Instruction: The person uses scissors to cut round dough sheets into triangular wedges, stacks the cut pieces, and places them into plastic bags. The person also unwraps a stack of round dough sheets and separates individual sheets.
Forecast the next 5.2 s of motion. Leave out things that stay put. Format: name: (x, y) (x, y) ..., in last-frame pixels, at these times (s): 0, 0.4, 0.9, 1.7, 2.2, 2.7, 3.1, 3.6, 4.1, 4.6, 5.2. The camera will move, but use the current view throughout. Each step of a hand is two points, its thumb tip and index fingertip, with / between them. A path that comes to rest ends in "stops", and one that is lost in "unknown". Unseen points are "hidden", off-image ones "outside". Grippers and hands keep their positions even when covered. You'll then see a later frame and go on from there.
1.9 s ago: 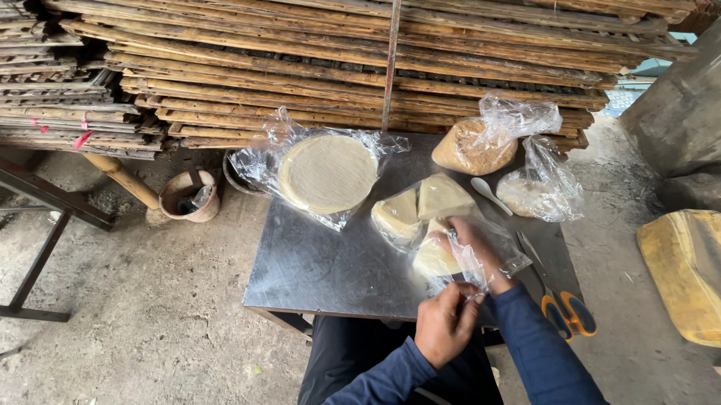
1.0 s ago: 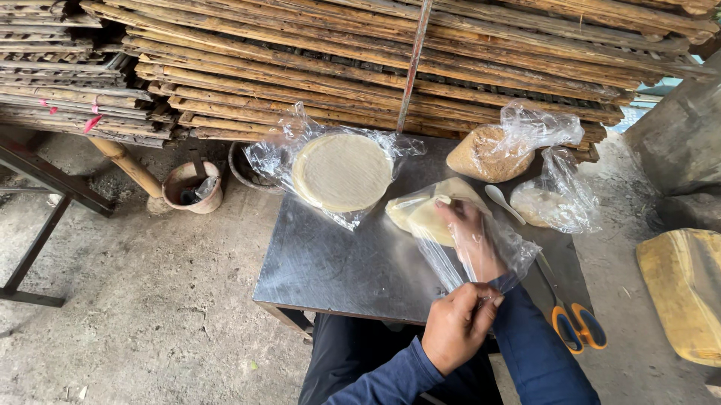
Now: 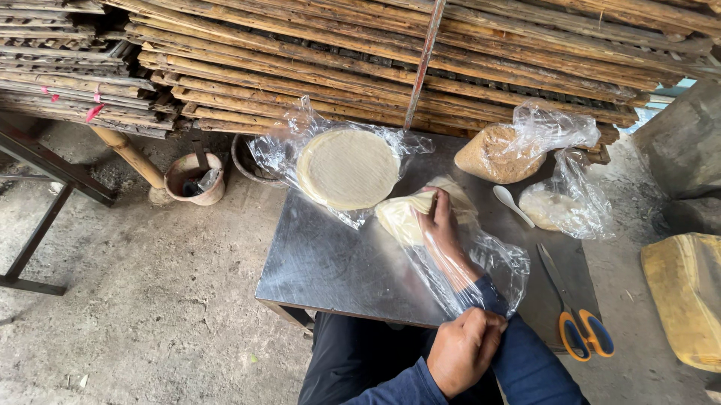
stack of triangular dough wedges: (406, 216) (401, 216) (400, 219) (394, 213) (390, 207) (391, 210) (400, 206) stops
left hand: (498, 331)/(496, 324) (496, 325)/(489, 319) (389, 235)/(387, 232) (396, 231)/(397, 222) (398, 231)/(399, 223) (398, 234)/(400, 225) (390, 233)/(389, 226) (392, 233)/(390, 219) (406, 235)/(401, 216) (418, 238)/(421, 211) (416, 232)/(423, 208)
right hand: (417, 207)/(427, 192) (411, 208)/(423, 194) (407, 209)/(419, 205) (410, 209)/(419, 189) (411, 207)/(419, 199) (417, 222)/(417, 191) (432, 231)/(430, 209) (429, 231)/(421, 208) (431, 233)/(421, 217) (428, 232)/(426, 211) (449, 247)/(441, 214)

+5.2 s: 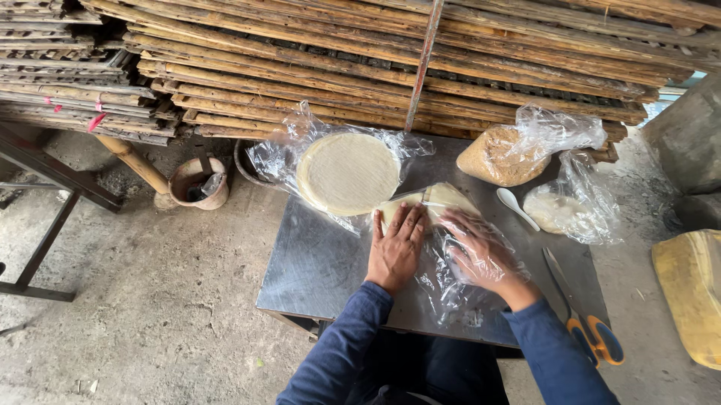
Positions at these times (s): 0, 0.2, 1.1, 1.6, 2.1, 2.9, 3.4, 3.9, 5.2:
clear plastic bag of dough wedges: (442, 239) (444, 239) (437, 232) (444, 234) (444, 244) (446, 245) (446, 223) (449, 216) (445, 217)
stack of triangular dough wedges: (398, 210) (398, 210) (403, 218) (415, 212) (418, 217) (418, 220) (417, 206) stops
left hand: (417, 237)/(423, 212) (422, 249)/(428, 217) (424, 246)/(395, 246) (416, 237)/(402, 230) (414, 254)/(398, 231) (411, 277)/(430, 267) (406, 237)/(426, 239) (405, 251)/(413, 252) (302, 180)/(292, 190)
right hand: (450, 251)/(442, 218) (484, 305)/(473, 271) (459, 232)/(478, 222) (473, 245)/(474, 245) (468, 267)/(465, 262) (482, 261)/(477, 258) (490, 236)/(486, 235) (498, 246)/(490, 244) (447, 243)/(434, 217)

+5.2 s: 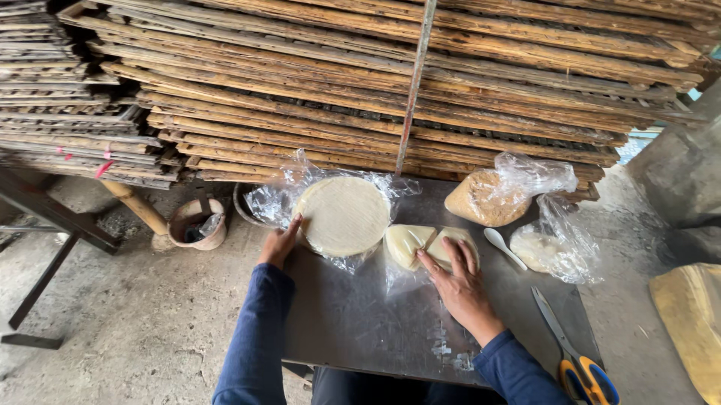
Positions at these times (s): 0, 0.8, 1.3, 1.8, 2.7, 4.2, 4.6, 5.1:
clear plastic bag of dough wedges: (429, 252) (416, 205) stops
stack of triangular dough wedges: (407, 243) (396, 196) stops
stack of round dough sheets: (344, 215) (322, 255) (324, 262) (333, 240) (450, 317) (405, 291) stops
bagged stack of round dough sheets: (340, 219) (319, 259) (319, 268) (315, 263) (326, 229) stops
clear plastic wrapper bag: (329, 214) (314, 248) (318, 255) (328, 232) (436, 315) (407, 320) (398, 321) (404, 318)
left hand: (296, 218)/(287, 228) (261, 278)/(271, 270) (249, 298)/(274, 280) (300, 294)/(271, 276) (298, 237)/(268, 219) (399, 404)/outside outside outside/(381, 400)
right hand: (434, 278)/(419, 252) (425, 228)/(405, 203) (318, 332)/(307, 287) (340, 267)/(340, 261) (493, 329)/(495, 312) (426, 283)/(423, 266) (420, 389)/(422, 379) outside/(394, 373)

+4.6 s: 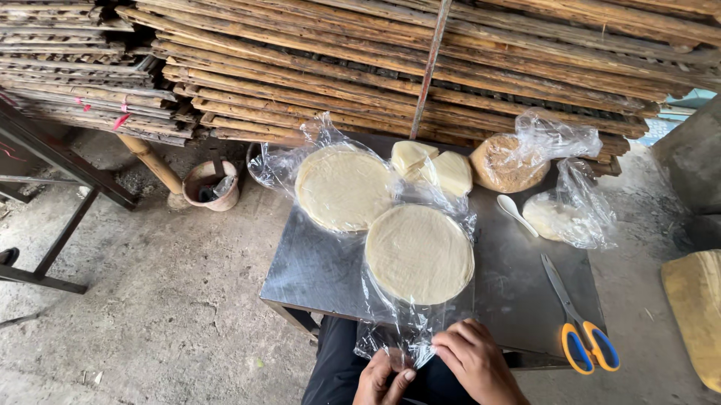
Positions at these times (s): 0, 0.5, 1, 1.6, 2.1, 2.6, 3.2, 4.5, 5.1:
stack of round dough sheets: (419, 254) (419, 254) (419, 254) (419, 254) (426, 274) (429, 302) (442, 305) (444, 337) (442, 333)
clear plastic wrapper bag: (417, 283) (422, 281) (421, 283) (430, 288) (435, 301) (436, 322) (448, 326) (484, 350) (474, 324)
left hand: (412, 370)/(406, 368) (404, 365)/(393, 358) (403, 364)/(395, 372) (403, 333)/(398, 317) (433, 369)/(433, 361) (404, 300)/(393, 277) (471, 239)/(458, 236) (471, 319)/(466, 315) (446, 285)/(434, 277)
right hand: (433, 349)/(436, 340) (407, 370)/(409, 332) (426, 356)/(424, 347) (452, 352)/(456, 342) (405, 324)/(398, 282) (447, 339)/(452, 304) (459, 330)/(482, 295) (455, 337)/(466, 324) (454, 328)/(461, 313)

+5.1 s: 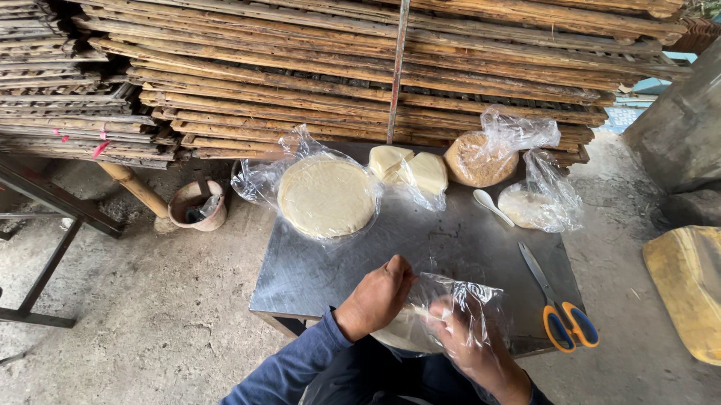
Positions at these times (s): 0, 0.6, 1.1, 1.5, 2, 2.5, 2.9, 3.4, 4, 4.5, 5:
stack of round dough sheets: (415, 326) (415, 319) (450, 294) (477, 263) (451, 244) (414, 269) stops
clear plastic wrapper bag: (445, 315) (426, 310) (403, 293) (376, 290) (295, 295) (328, 319) (363, 368) (434, 384) (410, 372) hidden hidden
left hand: (416, 280)/(405, 275) (379, 282)/(369, 277) (343, 291)/(334, 292) (309, 304)/(301, 307) (212, 284)/(216, 288) (279, 310)/(268, 300) (351, 354)/(340, 330) (407, 375)/(412, 373) (394, 359)/(402, 351) (383, 353)/(384, 348) (380, 354)/(381, 350)
right hand: (428, 321)/(432, 306) (451, 318)/(445, 304) (512, 303)/(503, 291) (531, 274)/(529, 250) (503, 251)/(501, 237) (460, 288)/(477, 264) (373, 384)/(367, 345) (460, 373)/(460, 362) (429, 396)/(423, 387) (431, 316)/(423, 310) (432, 330)/(428, 321)

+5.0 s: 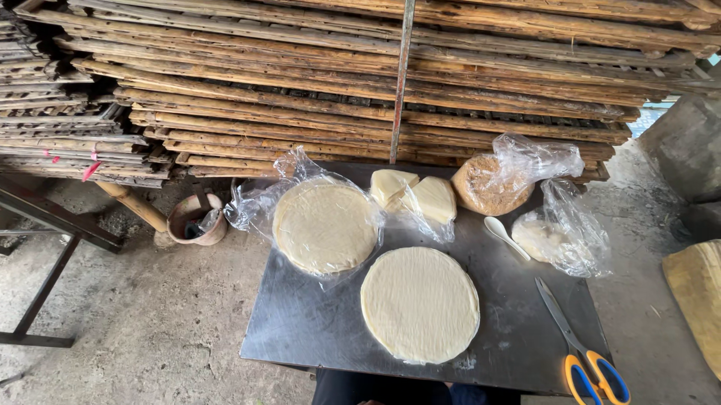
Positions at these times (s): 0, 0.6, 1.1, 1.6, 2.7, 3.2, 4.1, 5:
stack of round dough sheets: (420, 305) (421, 300) (408, 317) (405, 327) (408, 321) (405, 323) (406, 326) (350, 320)
left hand: (386, 386)/(387, 380) (382, 304)/(362, 293) (371, 318)/(347, 292) (361, 351)/(366, 334) (375, 361)/(361, 341) (374, 361)/(364, 350) (373, 364)/(375, 352) (312, 329)/(316, 316)
right hand: (441, 358)/(436, 348) (459, 332)/(461, 307) (452, 305)/(455, 287) (402, 347)/(405, 329) (396, 377)/(394, 370) (402, 367)/(398, 364) (387, 377)/(392, 357) (452, 378)/(459, 359)

